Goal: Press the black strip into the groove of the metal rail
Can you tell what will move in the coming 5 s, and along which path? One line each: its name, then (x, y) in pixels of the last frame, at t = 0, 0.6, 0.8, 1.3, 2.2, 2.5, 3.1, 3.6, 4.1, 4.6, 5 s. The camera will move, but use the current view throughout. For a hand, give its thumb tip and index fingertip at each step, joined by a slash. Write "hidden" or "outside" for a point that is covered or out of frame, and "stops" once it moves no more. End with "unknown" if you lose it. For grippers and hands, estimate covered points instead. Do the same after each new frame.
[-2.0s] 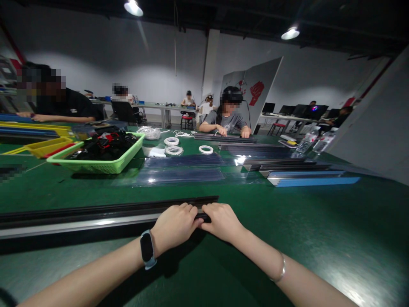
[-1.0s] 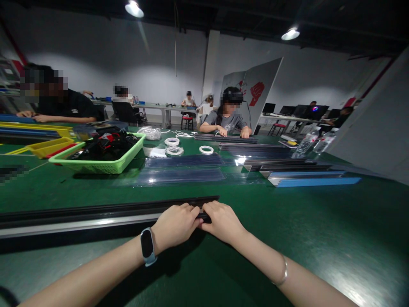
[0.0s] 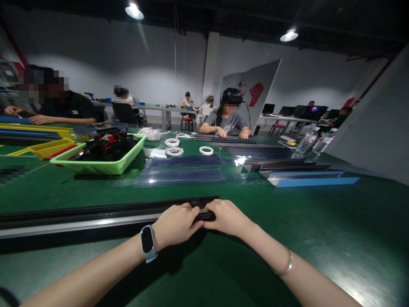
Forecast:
long metal rail with black strip: (111, 222) (111, 223) (115, 221) (129, 218) stops
left hand: (202, 223)/(196, 219) (211, 226)/(199, 214) (213, 224)/(200, 215) (208, 218)/(203, 215) (209, 218)/(206, 215) (210, 218)/(208, 216) (210, 218)/(209, 217) (210, 216)/(211, 215) (210, 220)/(206, 219) (210, 219)/(203, 221) (212, 219)/(206, 218)
right hand: (203, 223)/(208, 216) (203, 222)/(206, 217) (203, 223)/(209, 218) (206, 221)/(209, 216) (206, 221)/(210, 215) (208, 220)/(213, 214) stops

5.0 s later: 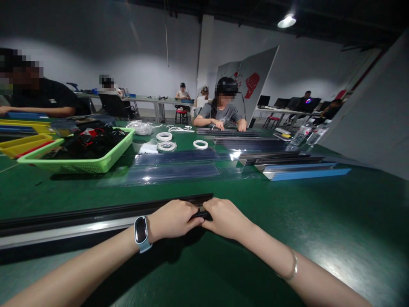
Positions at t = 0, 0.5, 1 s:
left hand: (204, 220)/(198, 219) (218, 228)/(206, 214) (216, 226)/(203, 217)

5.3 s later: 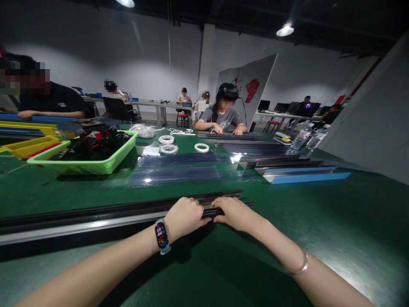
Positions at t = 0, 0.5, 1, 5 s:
long metal rail with black strip: (128, 222) (126, 221) (129, 220) (141, 220)

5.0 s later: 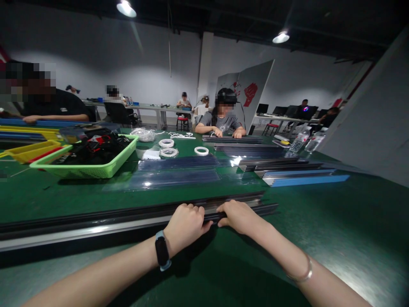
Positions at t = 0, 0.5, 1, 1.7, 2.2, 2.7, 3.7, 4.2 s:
long metal rail with black strip: (142, 224) (144, 223) (144, 223) (147, 223) (147, 222) (150, 222) (151, 222) (154, 221)
right hand: (221, 225)/(220, 217) (225, 225)/(225, 216) (220, 224)/(218, 218) (224, 225)/(223, 216) (222, 225)/(220, 218) (231, 221)/(227, 213) (225, 224)/(221, 215) (221, 225)/(220, 217)

